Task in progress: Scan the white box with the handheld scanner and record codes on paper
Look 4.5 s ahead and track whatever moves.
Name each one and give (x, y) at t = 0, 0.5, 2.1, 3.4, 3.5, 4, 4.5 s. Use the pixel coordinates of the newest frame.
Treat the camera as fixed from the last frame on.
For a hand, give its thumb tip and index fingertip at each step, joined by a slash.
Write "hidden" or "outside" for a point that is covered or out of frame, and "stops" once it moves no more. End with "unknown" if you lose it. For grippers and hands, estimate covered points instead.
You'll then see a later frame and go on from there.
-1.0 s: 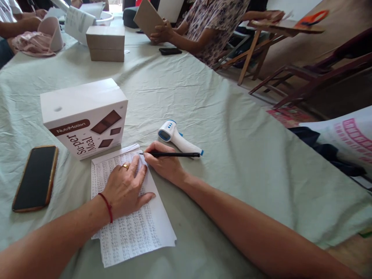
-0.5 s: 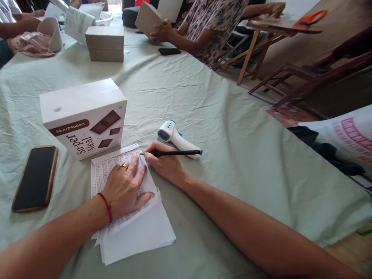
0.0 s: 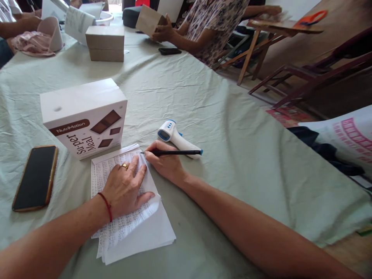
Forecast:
white Super Meal box: (86, 122) (86, 122) (88, 118) (101, 126) stops
white and blue handheld scanner: (176, 137) (176, 137) (176, 137) (162, 155) (146, 172) (135, 167) (135, 166)
black pen: (171, 153) (178, 152) (149, 169) (156, 181) stops
left hand: (151, 194)/(143, 166) (150, 193)/(143, 167) (85, 138)/(74, 120) (95, 143)/(93, 135) stops
right hand: (147, 153)/(148, 156) (150, 148)/(149, 150) (139, 202)/(139, 175) (154, 161)/(144, 156) (138, 178)/(137, 175) (124, 172)/(128, 176) (125, 172)/(128, 176)

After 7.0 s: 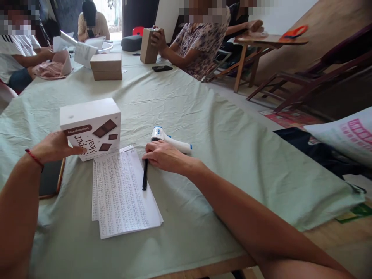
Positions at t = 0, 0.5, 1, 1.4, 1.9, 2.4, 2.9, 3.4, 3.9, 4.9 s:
black pen: (145, 170) (142, 171) (165, 141) (156, 147) stops
left hand: (87, 152)/(85, 138) (124, 172)/(130, 165) (135, 181)/(135, 166) stops
right hand: (147, 160)/(144, 165) (150, 160)/(148, 162) (145, 147)/(145, 147) (140, 151)/(142, 154) stops

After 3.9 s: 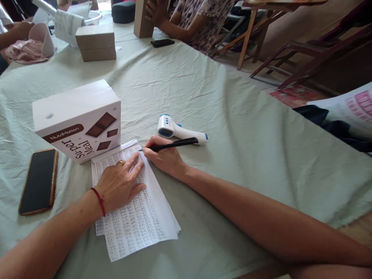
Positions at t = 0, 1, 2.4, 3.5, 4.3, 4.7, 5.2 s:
white Super Meal box: (80, 125) (80, 125) (80, 125) (81, 126) (95, 134) stops
white and blue handheld scanner: (179, 132) (179, 132) (179, 132) (179, 132) (179, 132) (170, 128) (139, 178)
black pen: (169, 145) (169, 144) (153, 165) (147, 180) (148, 176) (155, 162) (155, 162)
left hand: (142, 184)/(141, 164) (142, 184)/(142, 163) (141, 183)/(140, 165) (82, 148)/(80, 130) (88, 147)/(88, 133) (90, 148)/(88, 138) (89, 147)/(87, 137)
right hand: (145, 149)/(148, 153) (146, 149)/(148, 152) (152, 147)/(147, 149) (148, 169)/(150, 177) (147, 166)/(147, 170) (167, 137)/(168, 131) (129, 180)/(130, 179)

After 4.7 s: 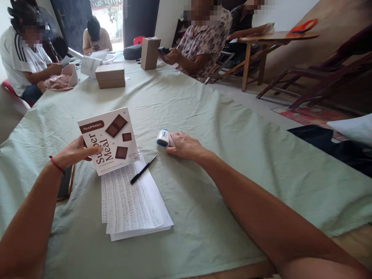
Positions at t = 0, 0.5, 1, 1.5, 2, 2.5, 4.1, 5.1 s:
white and blue handheld scanner: (169, 141) (137, 170) (134, 171) (135, 170) (132, 174) (152, 139) (132, 182) (145, 173)
left hand: (105, 150)/(103, 144) (104, 149)/(102, 144) (105, 150)/(103, 145) (105, 149)/(103, 145) (105, 151)/(104, 146) (104, 152)/(104, 145) (106, 154)/(105, 143) (142, 235)/(147, 197)
right hand: (166, 148)/(168, 144) (131, 172)/(132, 174) (124, 175)/(130, 179) (125, 174)/(130, 178) (123, 178)/(129, 179) (143, 147)/(140, 142) (125, 186)/(127, 184) (135, 175)/(140, 179)

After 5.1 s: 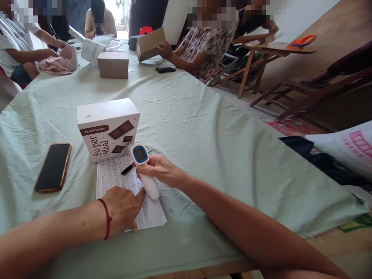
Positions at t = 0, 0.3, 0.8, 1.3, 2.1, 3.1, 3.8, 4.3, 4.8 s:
white and blue handheld scanner: (144, 168) (158, 158) (175, 148) stops
black pen: (131, 167) (131, 167) (131, 167) (137, 161) (160, 147) (159, 148) (160, 149) stops
left hand: (135, 229)/(142, 192) (139, 230)/(147, 187) (142, 223)/(147, 186) (146, 219)/(147, 188) (155, 219)/(149, 177) (153, 217)/(150, 176) (152, 216)/(151, 176) (149, 213)/(150, 176) (148, 211)/(151, 176)
right hand: (134, 170)/(138, 173) (150, 160)/(165, 162) (168, 155)/(180, 154) (149, 158)/(147, 159) (144, 153)/(147, 155) stops

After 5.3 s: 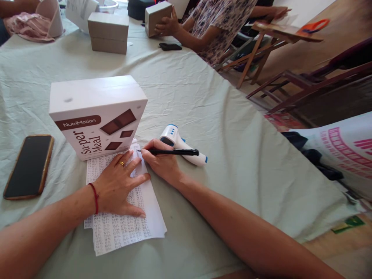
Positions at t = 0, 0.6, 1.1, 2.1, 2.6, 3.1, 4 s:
white and blue handheld scanner: (181, 145) (181, 145) (181, 145) (181, 145) (181, 145) (170, 139) (134, 164)
black pen: (169, 152) (171, 152) (173, 152) (141, 164) (150, 186) (161, 214) (161, 214)
left hand: (145, 220)/(148, 177) (145, 219)/(147, 178) (144, 218)/(147, 177) (159, 234)/(155, 215) (153, 222)/(149, 223) (153, 231)/(142, 211) unknown
right hand: (144, 150)/(147, 155) (146, 150)/(148, 155) (147, 149)/(149, 154) (153, 160)/(147, 158) (161, 215)/(166, 218) (169, 148)/(170, 144) (119, 175)/(124, 170)

